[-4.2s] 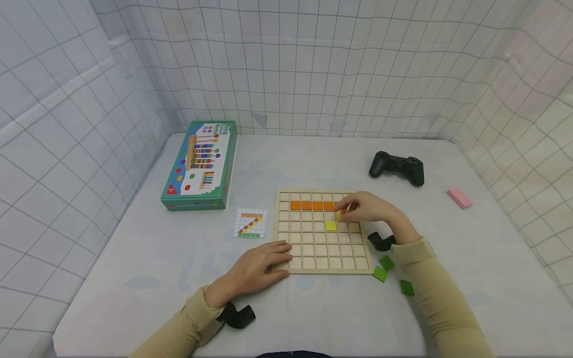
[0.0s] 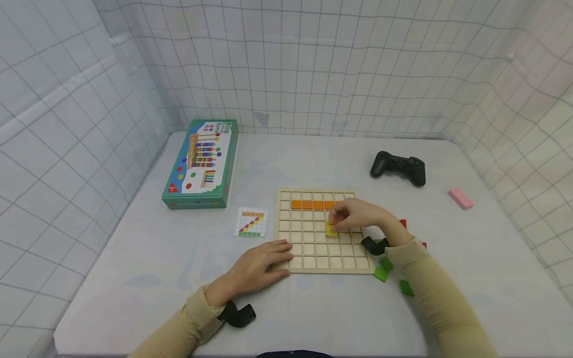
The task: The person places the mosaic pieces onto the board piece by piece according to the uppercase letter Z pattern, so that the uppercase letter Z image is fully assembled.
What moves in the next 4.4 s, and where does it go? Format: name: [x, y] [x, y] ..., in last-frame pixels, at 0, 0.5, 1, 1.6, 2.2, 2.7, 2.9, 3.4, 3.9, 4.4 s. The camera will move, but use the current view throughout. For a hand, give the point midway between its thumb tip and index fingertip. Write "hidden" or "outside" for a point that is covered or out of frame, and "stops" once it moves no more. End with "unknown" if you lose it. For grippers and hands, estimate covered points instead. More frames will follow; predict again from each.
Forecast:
yellow square tile: [331, 231] [320, 237] stops
yellow square tile: hidden [403, 233] [403, 233] [403, 233] [403, 233] [402, 232] [402, 232] [402, 233] [371, 223] [322, 235]
right hand: [324, 228] [313, 231] [345, 215] [386, 217] [396, 226] [396, 231] [396, 232] [393, 233] [362, 223] [316, 232]

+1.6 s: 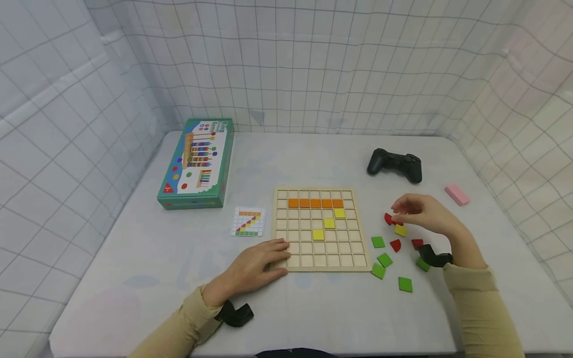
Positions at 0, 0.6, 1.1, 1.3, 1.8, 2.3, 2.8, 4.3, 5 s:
yellow square tile: [400, 230] [400, 230] [399, 229] [400, 230] [399, 230] [368, 221] [319, 233] [307, 247] [307, 247]
left hand: [280, 263] [273, 261] stops
right hand: [383, 215] [393, 224] [394, 229] [393, 229] [390, 231] [359, 221] [313, 230] [338, 212] [376, 199]

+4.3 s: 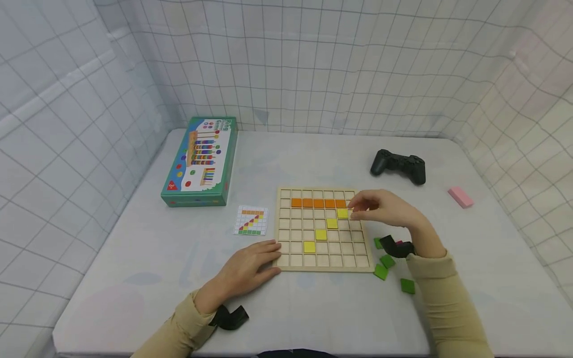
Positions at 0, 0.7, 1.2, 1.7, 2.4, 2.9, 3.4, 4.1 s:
red quarter-circle tile: [391, 219] [391, 219] [391, 219] [391, 219] [391, 219] [391, 215] [387, 214] [351, 209]
right hand: [341, 212] [379, 200] [382, 208] [383, 212] [379, 215] [379, 216] [374, 214] [343, 207]

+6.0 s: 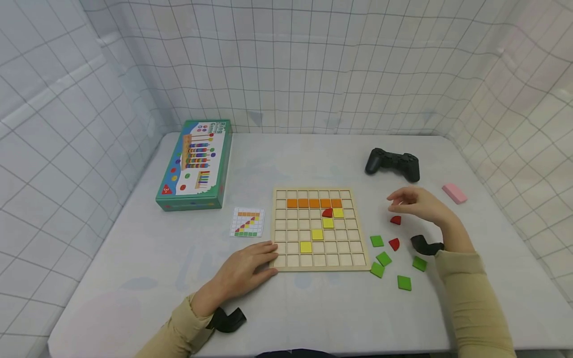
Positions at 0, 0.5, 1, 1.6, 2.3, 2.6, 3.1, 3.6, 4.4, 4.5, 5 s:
red quarter-circle tile: [396, 220] [395, 220] [395, 218] [380, 213] [328, 210] [320, 215] [316, 224] stops
right hand: [379, 205] [386, 214] [385, 219] [369, 215] [319, 211] [309, 216] [307, 222] [337, 210] [381, 222] [382, 225] [384, 230]

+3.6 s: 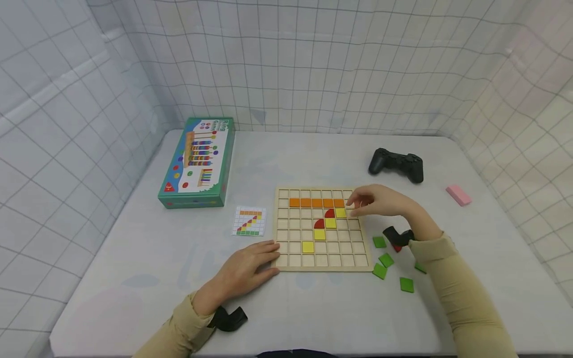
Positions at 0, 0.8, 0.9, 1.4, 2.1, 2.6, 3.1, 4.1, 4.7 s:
red quarter-circle tile: [397, 249] [397, 249] [397, 249] [397, 249] [397, 245] [397, 244] [398, 243] [326, 229] [307, 235]
right hand: [340, 211] [384, 223] [385, 226] [387, 231] [386, 238] [387, 243] [387, 244] [316, 228] [299, 232]

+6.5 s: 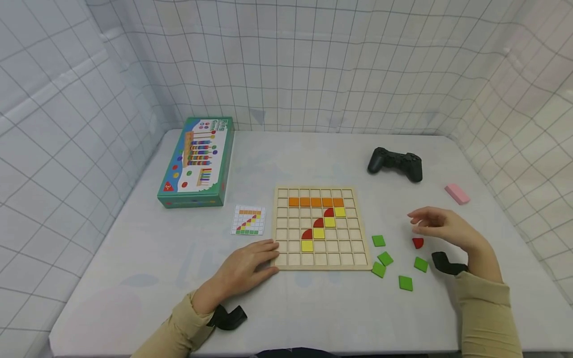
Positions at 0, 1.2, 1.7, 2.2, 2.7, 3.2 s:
right hand: [403, 223] [407, 235] [406, 236] [407, 239] [403, 241] [399, 242]

